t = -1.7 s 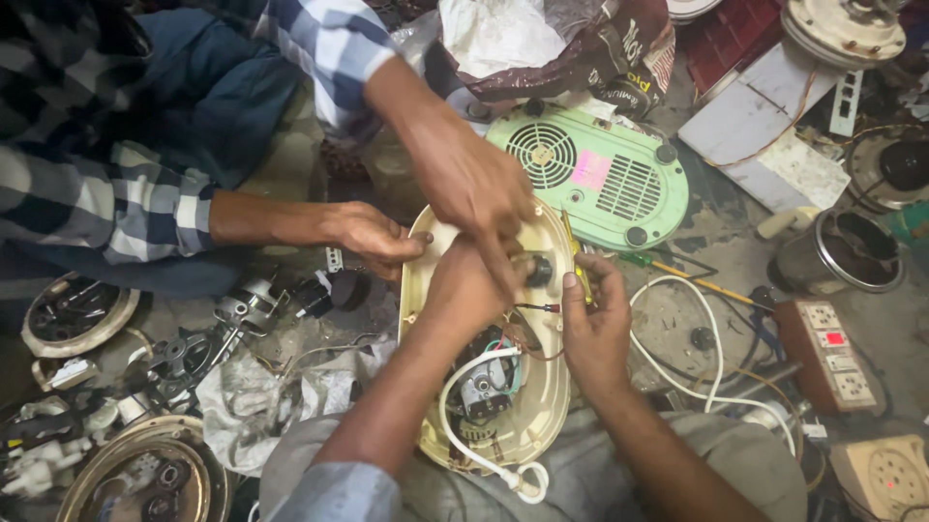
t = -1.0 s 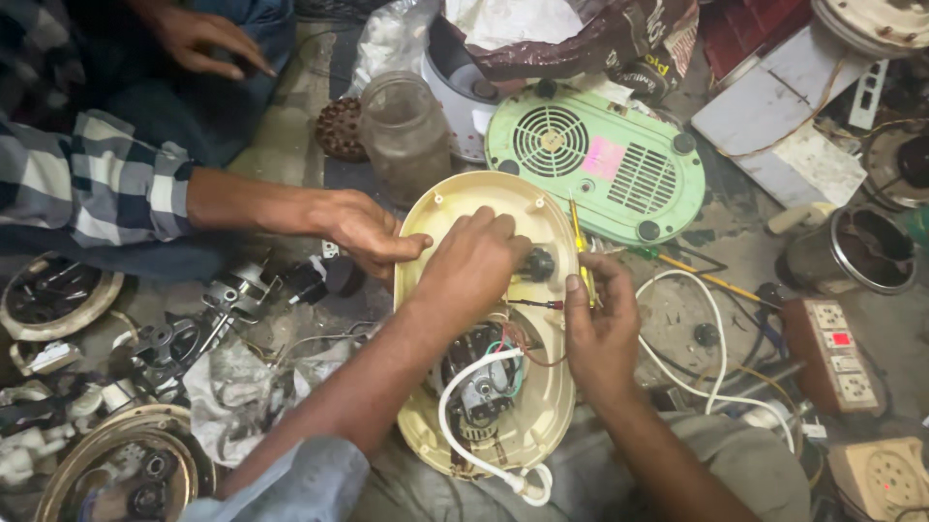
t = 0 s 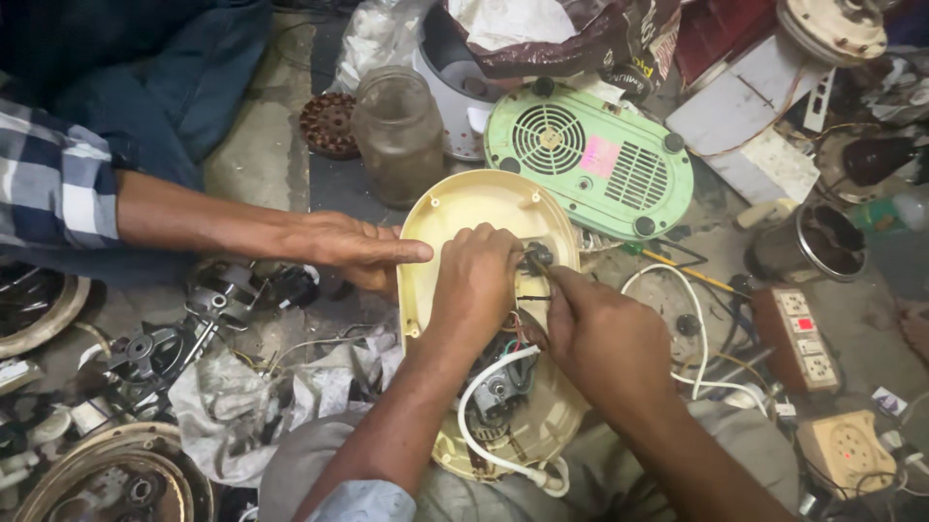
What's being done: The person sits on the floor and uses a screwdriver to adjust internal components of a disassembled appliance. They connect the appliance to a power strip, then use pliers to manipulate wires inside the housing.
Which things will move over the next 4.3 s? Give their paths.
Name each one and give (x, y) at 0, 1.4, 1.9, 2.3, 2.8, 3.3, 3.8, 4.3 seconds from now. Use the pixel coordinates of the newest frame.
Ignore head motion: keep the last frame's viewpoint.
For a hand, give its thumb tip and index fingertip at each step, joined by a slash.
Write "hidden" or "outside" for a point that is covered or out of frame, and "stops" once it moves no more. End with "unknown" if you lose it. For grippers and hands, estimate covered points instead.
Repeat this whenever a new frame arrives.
small yellow screwdriver: hidden hidden (583, 224) (588, 236) (574, 241) (585, 260) stops
left hand: (515, 256)/(516, 254) (520, 251)/(519, 246) (499, 251)/(505, 246) (512, 256)/(511, 251) (500, 263)/(504, 258) (511, 273)/(518, 264) (508, 282)/(514, 266) (506, 281)/(517, 261)
right hand: (556, 296)/(550, 270) (565, 245)/(567, 247) (594, 224)/(588, 217) (561, 269)/(561, 250) (555, 273)/(552, 253) (562, 289)/(559, 266) (564, 294)/(562, 270) (559, 289)/(556, 263)

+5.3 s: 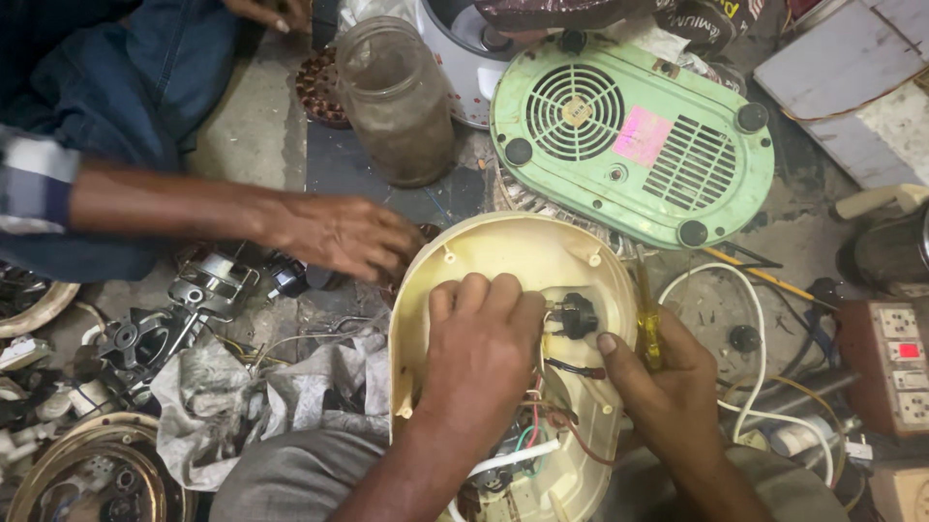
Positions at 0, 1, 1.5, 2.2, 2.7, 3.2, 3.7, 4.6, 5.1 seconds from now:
cream plastic mixer housing with motor: (511, 377) (533, 379) (548, 388) (523, 383) (515, 401) (520, 399) (514, 393) (506, 395) (502, 389)
small yellow screwdriver: (647, 312) (673, 303) (697, 320) (642, 285) (631, 287) (641, 298) (634, 299) (623, 297) (619, 289)
left hand: (531, 330)/(536, 313) (542, 334)/(554, 316) (569, 344)/(576, 333) (557, 347)/(566, 305) (560, 385)/(556, 332) (551, 341)/(549, 330) (532, 328)/(524, 323) (536, 322)/(529, 320) (545, 307)/(541, 303)
right hand: (604, 341)/(606, 317) (629, 336)/(631, 307) (647, 352)/(651, 315) (608, 314)/(604, 281) (603, 316)/(599, 278) (608, 327)/(603, 291) (604, 329)/(598, 292) (593, 325)/(590, 289) (590, 327)/(587, 287)

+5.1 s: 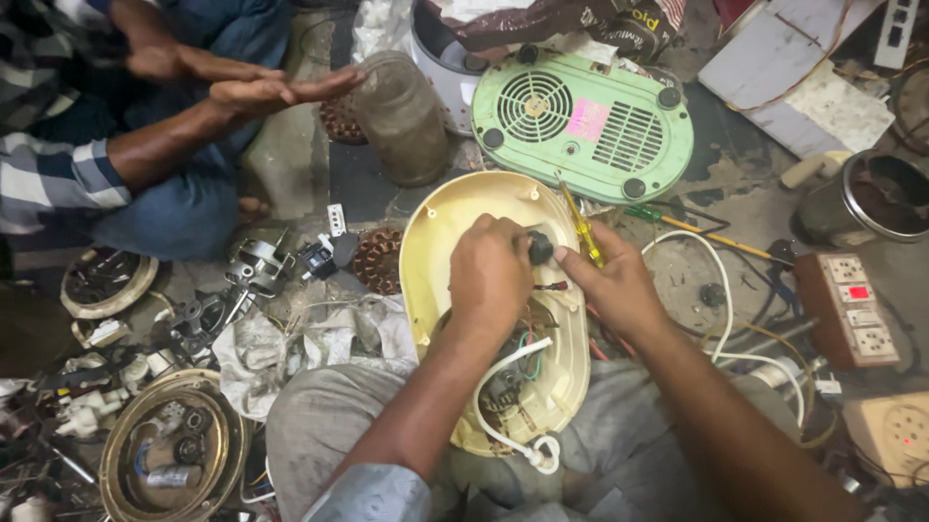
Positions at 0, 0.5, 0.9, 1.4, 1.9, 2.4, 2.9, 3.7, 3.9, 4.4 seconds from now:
cream plastic mixer housing with motor: (495, 313) (492, 304) (474, 280) (469, 282) (509, 310) (511, 308) (508, 304) (509, 303) (503, 301) (496, 296)
small yellow screwdriver: (581, 225) (571, 217) (611, 330) hidden hidden hidden hidden hidden hidden hidden
knotted white power cord: (536, 455) (536, 455) (536, 455) (536, 455) (517, 474) (517, 462) (521, 454) stops
left hand: (524, 242)/(520, 240) (419, 303)/(363, 262) (395, 255)/(401, 239) (391, 257)/(390, 240) (440, 286)/(430, 247) (440, 288)/(426, 249) (437, 287)/(425, 247) (439, 284)/(424, 244) (435, 283)/(424, 245) (429, 307)/(414, 267)
right hand: (560, 255)/(558, 229) (559, 243)/(554, 227) (622, 349)/(621, 319) (601, 328)/(601, 314) (538, 381)/(536, 359) (551, 380)/(551, 356) (539, 346)/(553, 330) (557, 347)/(564, 312) (567, 370)/(575, 329) (583, 440)/(582, 409)

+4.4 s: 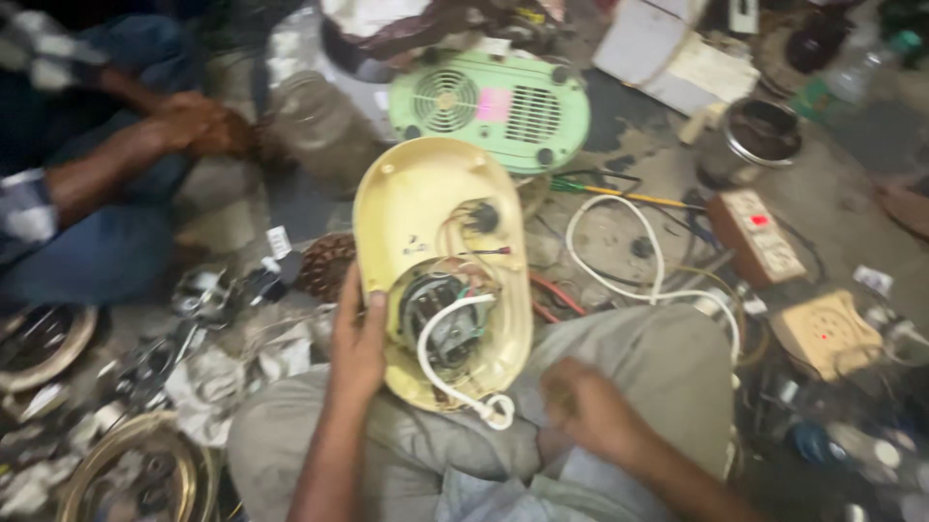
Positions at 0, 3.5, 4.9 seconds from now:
knotted white power cord: (491, 412) (660, 300) (494, 401)
right hand: (552, 397)/(545, 369) (802, 327)/(827, 328) (516, 211)/(500, 202)

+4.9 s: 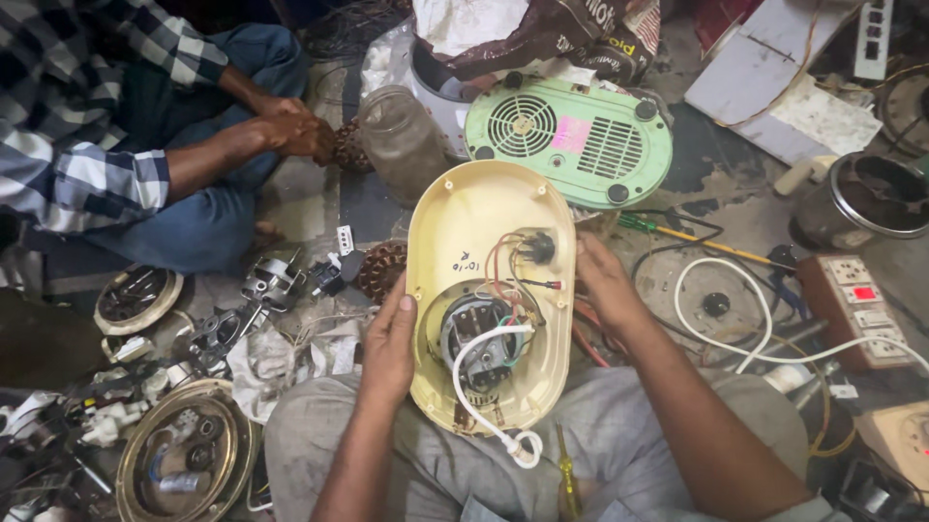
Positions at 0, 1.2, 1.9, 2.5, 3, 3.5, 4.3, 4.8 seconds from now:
cream plastic mixer housing with motor: (491, 299) (496, 301) (496, 299) (496, 300) (496, 301) (495, 300) (443, 291) (465, 283)
left hand: (408, 299)/(410, 274) (417, 303)/(415, 275) (416, 304)/(415, 277) (416, 305)/(415, 277) (415, 304)/(415, 277) (410, 306)/(409, 280) (376, 296)/(398, 286) (386, 290)/(402, 272)
right hand: (575, 249)/(559, 236) (584, 252)/(565, 244) (584, 252)/(569, 239) (578, 261)/(573, 235) (589, 251)/(572, 235) (576, 270)/(574, 233) (918, 424)/outside unknown

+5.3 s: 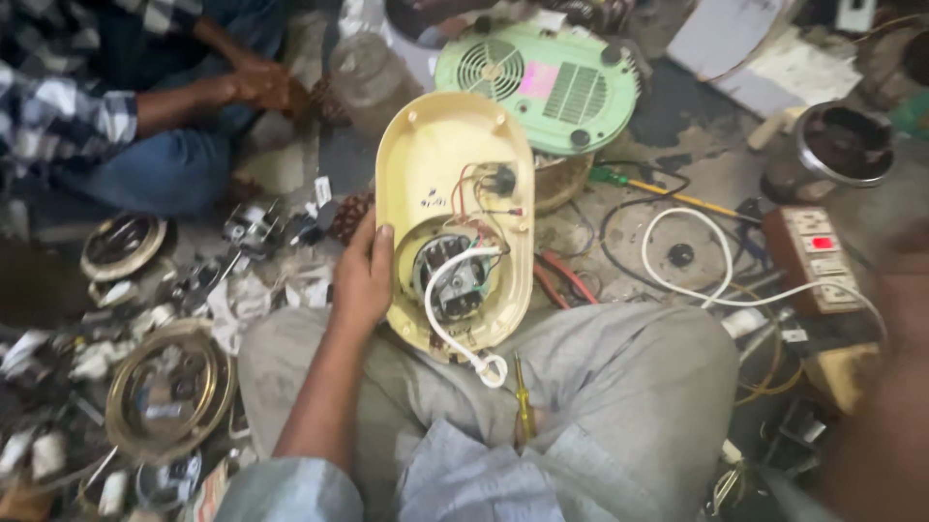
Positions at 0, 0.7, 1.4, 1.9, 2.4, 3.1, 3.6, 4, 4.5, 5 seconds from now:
knotted white power cord: (485, 368) (485, 368) (574, 313) (581, 312) (572, 296) (566, 277) (562, 292) (556, 281) (548, 284) (546, 281)
left hand: (386, 231)/(379, 207) (434, 284)/(411, 275) (474, 282)/(495, 257) (485, 301)/(495, 275) (542, 289)/(552, 269) (497, 277)/(492, 266) (566, 318)/(587, 273) (564, 307)/(563, 266) (530, 284)/(540, 271) (553, 295)/(540, 270)

